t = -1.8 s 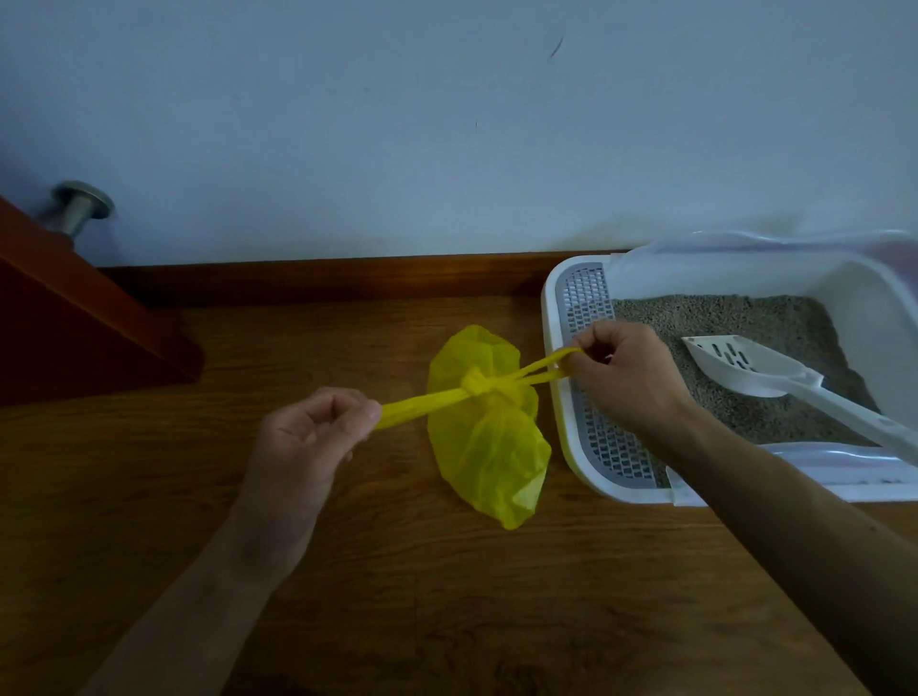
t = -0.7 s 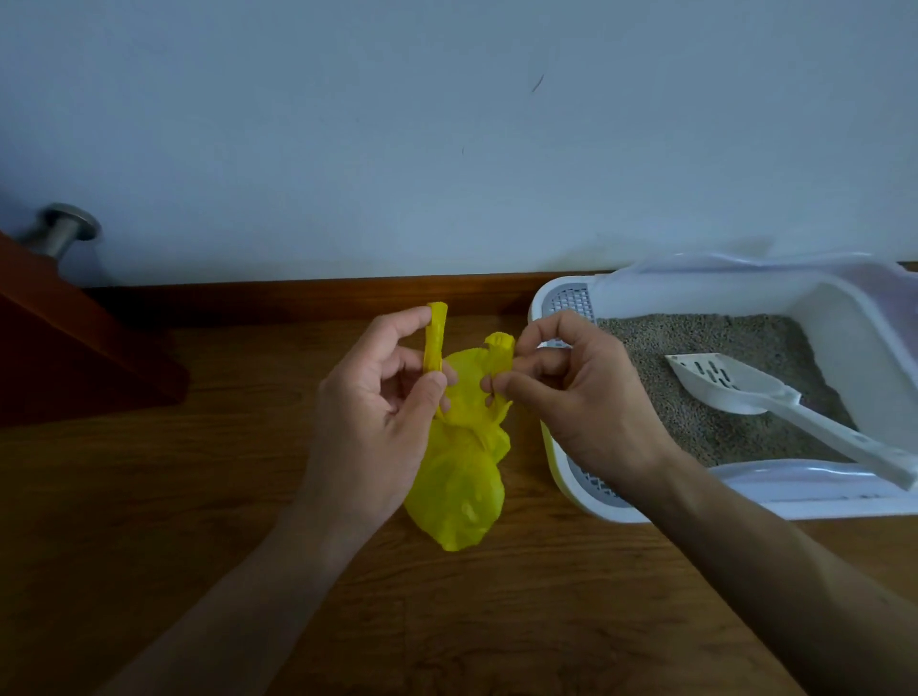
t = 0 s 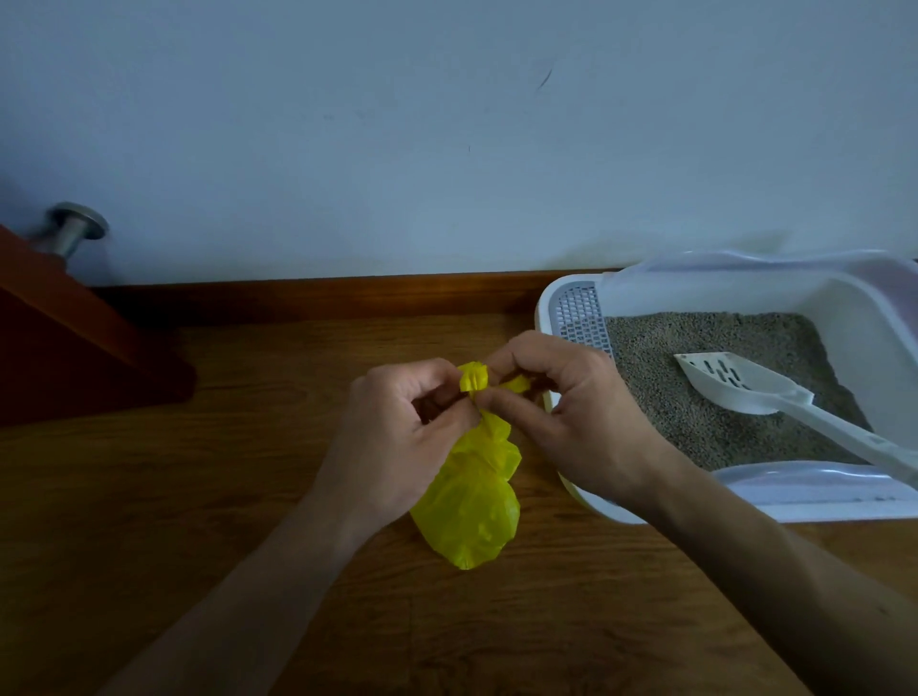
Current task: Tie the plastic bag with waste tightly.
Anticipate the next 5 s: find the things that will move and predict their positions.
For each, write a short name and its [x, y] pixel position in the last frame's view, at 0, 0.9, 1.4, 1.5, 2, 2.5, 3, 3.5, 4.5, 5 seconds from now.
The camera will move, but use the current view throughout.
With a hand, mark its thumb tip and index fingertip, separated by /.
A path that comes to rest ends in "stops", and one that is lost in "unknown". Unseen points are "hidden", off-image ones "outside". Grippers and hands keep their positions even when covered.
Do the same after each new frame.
yellow plastic waste bag: [470, 485] [468, 479] [482, 480] [485, 481] [485, 483] [480, 480] [480, 468] [473, 432] [473, 459] [483, 467]
left hand: [489, 401]/[492, 403] [468, 398]/[459, 390] [486, 422]/[476, 410] [484, 424]/[471, 412] [479, 430]/[469, 418] [456, 426]/[450, 421] [447, 401]/[439, 403] [449, 399]/[442, 387] [473, 398]/[475, 402] [451, 395]/[505, 384]
right hand: [477, 395]/[485, 389] [489, 409]/[482, 385] [474, 429]/[512, 427] [474, 426]/[507, 421] [480, 434]/[474, 415] [498, 415]/[504, 424] [524, 391]/[527, 404] [514, 388]/[516, 401] [494, 390]/[509, 417] [492, 382]/[498, 411]

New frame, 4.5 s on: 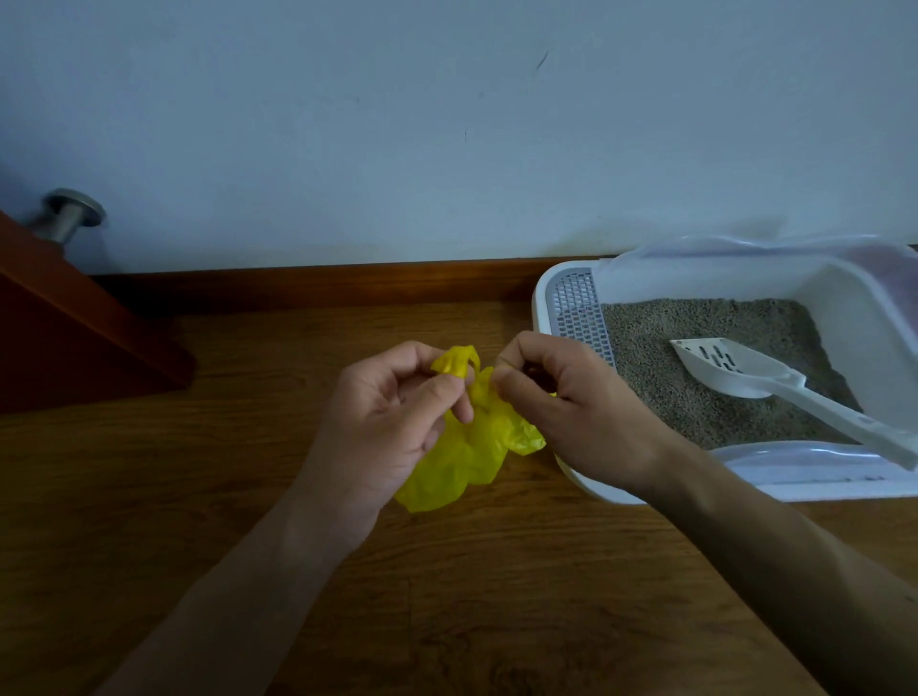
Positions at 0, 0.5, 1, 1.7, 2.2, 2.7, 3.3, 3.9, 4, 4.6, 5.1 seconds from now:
yellow plastic waste bag: [470, 438] [479, 445] [486, 423] [486, 431] [515, 452] [512, 464] [528, 445] [626, 236] outside hidden hidden
left hand: [469, 377]/[471, 382] [447, 375]/[501, 363] [487, 370]/[482, 341] [519, 367]/[488, 305] [523, 371]/[511, 294] [507, 379]/[523, 350] [549, 366]/[555, 338] [628, 159]/[619, 156] outside unknown
right hand: [491, 371]/[505, 398] [488, 363]/[494, 392] [491, 369]/[483, 373] [493, 366]/[500, 366] [508, 374]/[534, 381] [527, 380]/[537, 385] [541, 337]/[550, 355] [621, 175]/[659, 141] outside unknown

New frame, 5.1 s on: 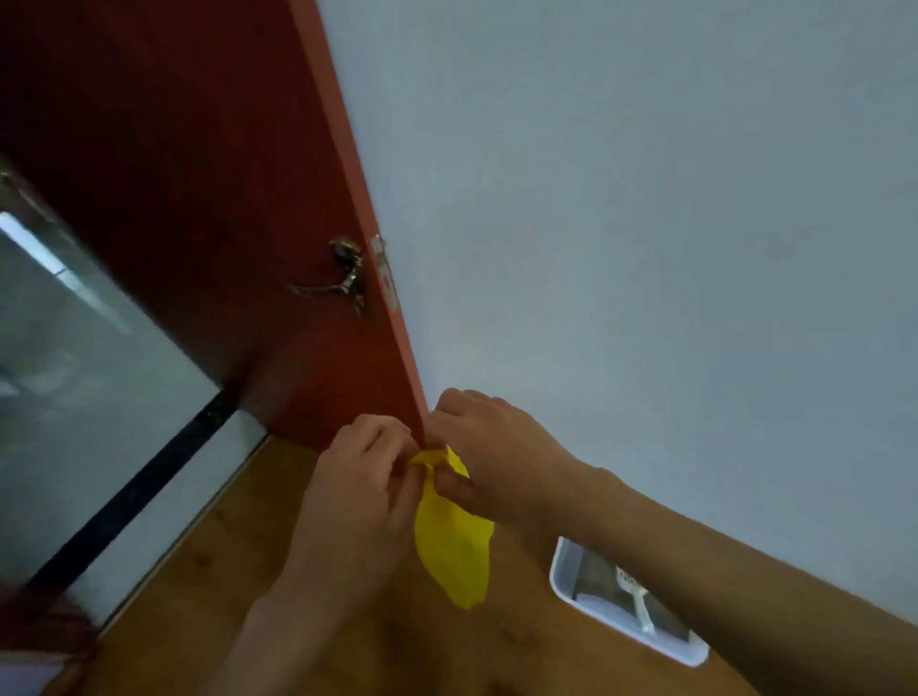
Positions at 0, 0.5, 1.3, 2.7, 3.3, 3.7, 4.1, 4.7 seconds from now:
yellow plastic waste bag: [453, 531] [106, 642] outside hidden hidden hidden hidden outside
left hand: [420, 458]/[420, 461] [28, 593]/[18, 596] outside unknown
right hand: [431, 463]/[431, 448] [25, 595]/[50, 577] outside unknown

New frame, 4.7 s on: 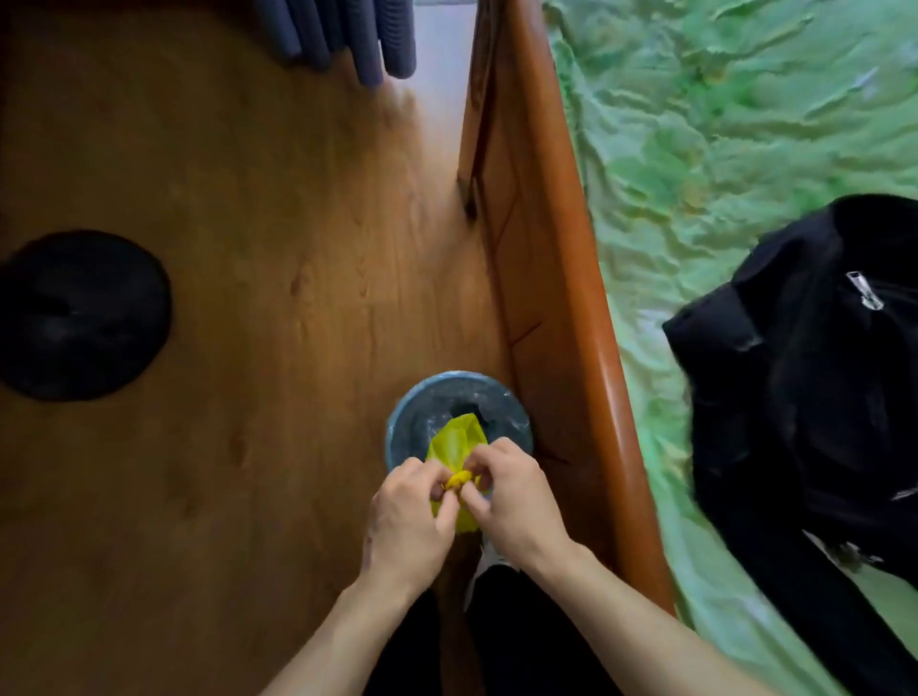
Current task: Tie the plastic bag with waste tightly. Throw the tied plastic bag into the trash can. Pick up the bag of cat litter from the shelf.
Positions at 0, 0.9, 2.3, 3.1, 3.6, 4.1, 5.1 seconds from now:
yellow plastic waste bag: [458, 462] [429, 428] [446, 480] [446, 480] [446, 480] hidden hidden
left hand: [453, 494]/[447, 497] [423, 450]/[419, 430] unknown
right hand: [465, 487]/[466, 481] [437, 448]/[434, 450] unknown

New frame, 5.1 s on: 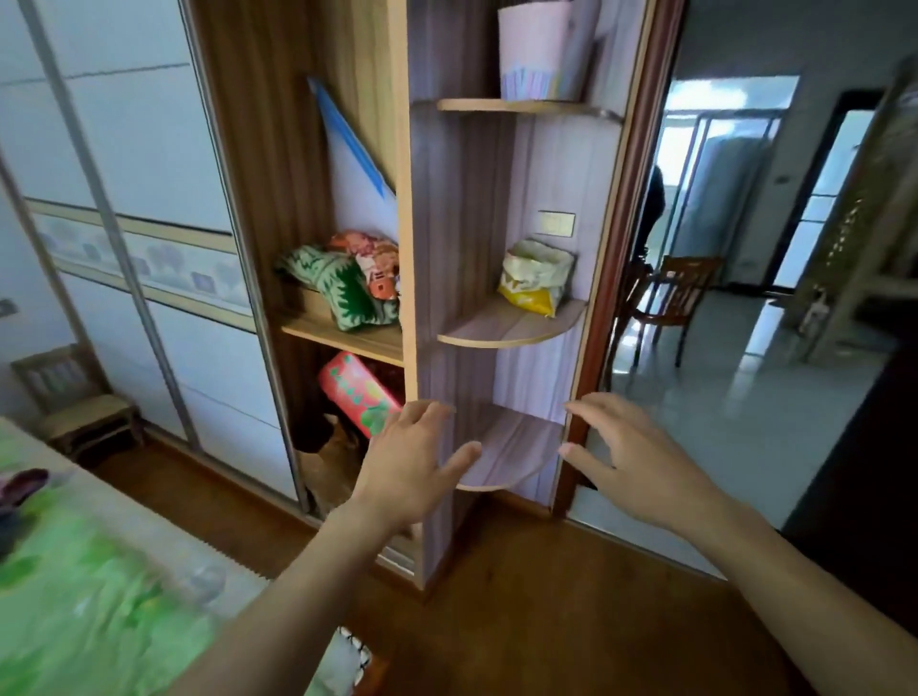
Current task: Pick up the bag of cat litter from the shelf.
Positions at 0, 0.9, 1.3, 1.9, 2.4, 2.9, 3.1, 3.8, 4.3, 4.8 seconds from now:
white and yellow cat litter bag: [535, 278] [535, 278] [535, 278] [535, 278] [538, 281] [538, 283] [537, 288] [531, 297] [531, 295] [530, 315]
left hand: [476, 441]/[451, 405] [533, 329]/[528, 314] [582, 295]/[577, 282] [559, 250]/[545, 243] [521, 273]/[520, 269] [522, 273]/[523, 271] [524, 277]/[522, 279] [528, 287]/[512, 278] [524, 286]/[518, 290] [525, 316]/[526, 314]
right hand: [562, 441]/[562, 400] [595, 336]/[605, 316] [628, 291]/[627, 273] [597, 248]/[592, 239] [564, 271]/[555, 262] [559, 266]/[561, 266] [554, 270]/[557, 268] [553, 276]/[545, 270] [548, 276]/[555, 270] [534, 287]/[548, 271]

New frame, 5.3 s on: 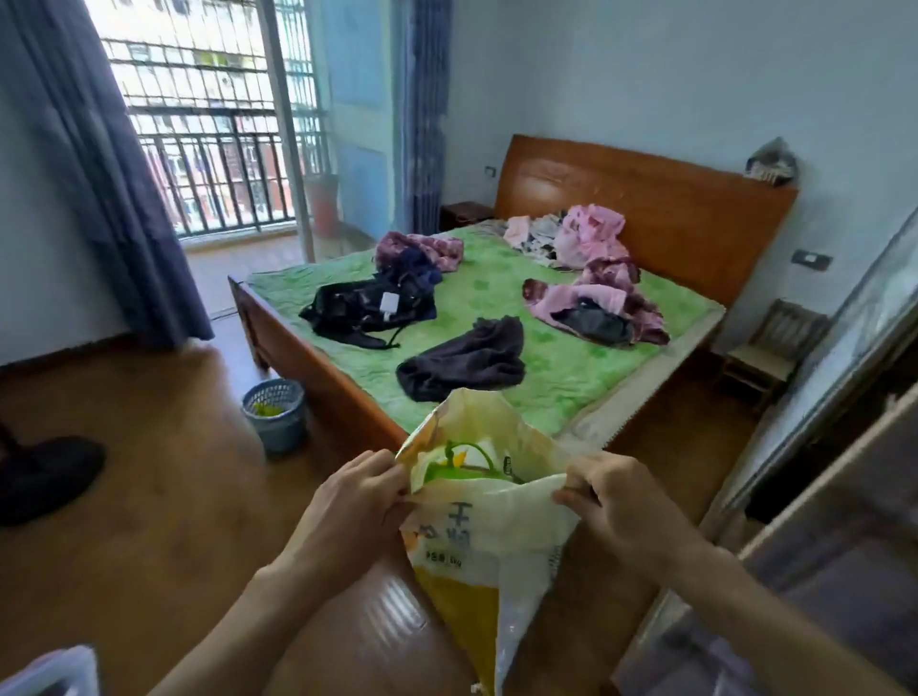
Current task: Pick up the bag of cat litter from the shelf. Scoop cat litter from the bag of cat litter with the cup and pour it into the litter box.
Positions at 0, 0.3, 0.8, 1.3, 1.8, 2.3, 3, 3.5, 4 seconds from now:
white and yellow cat litter bag: [482, 528] [336, 514] [286, 421] [208, 377] [124, 382] [97, 440] [93, 562] [100, 583] [101, 584]
left hand: [420, 501]/[403, 502] [285, 510]/[278, 512] [239, 445]/[232, 453] [175, 412]/[168, 412] [114, 419]/[108, 418] [106, 472]/[99, 469] [74, 590]/[73, 592] [92, 615]/[93, 616] [92, 610]/[80, 609]
right hand: [551, 496]/[582, 504] [405, 473]/[419, 473] [331, 404]/[339, 401] [244, 363]/[249, 355] [177, 372]/[179, 368] [133, 427]/[134, 426] [114, 537]/[118, 534] [125, 558]/[121, 559] [131, 578]/[118, 577]

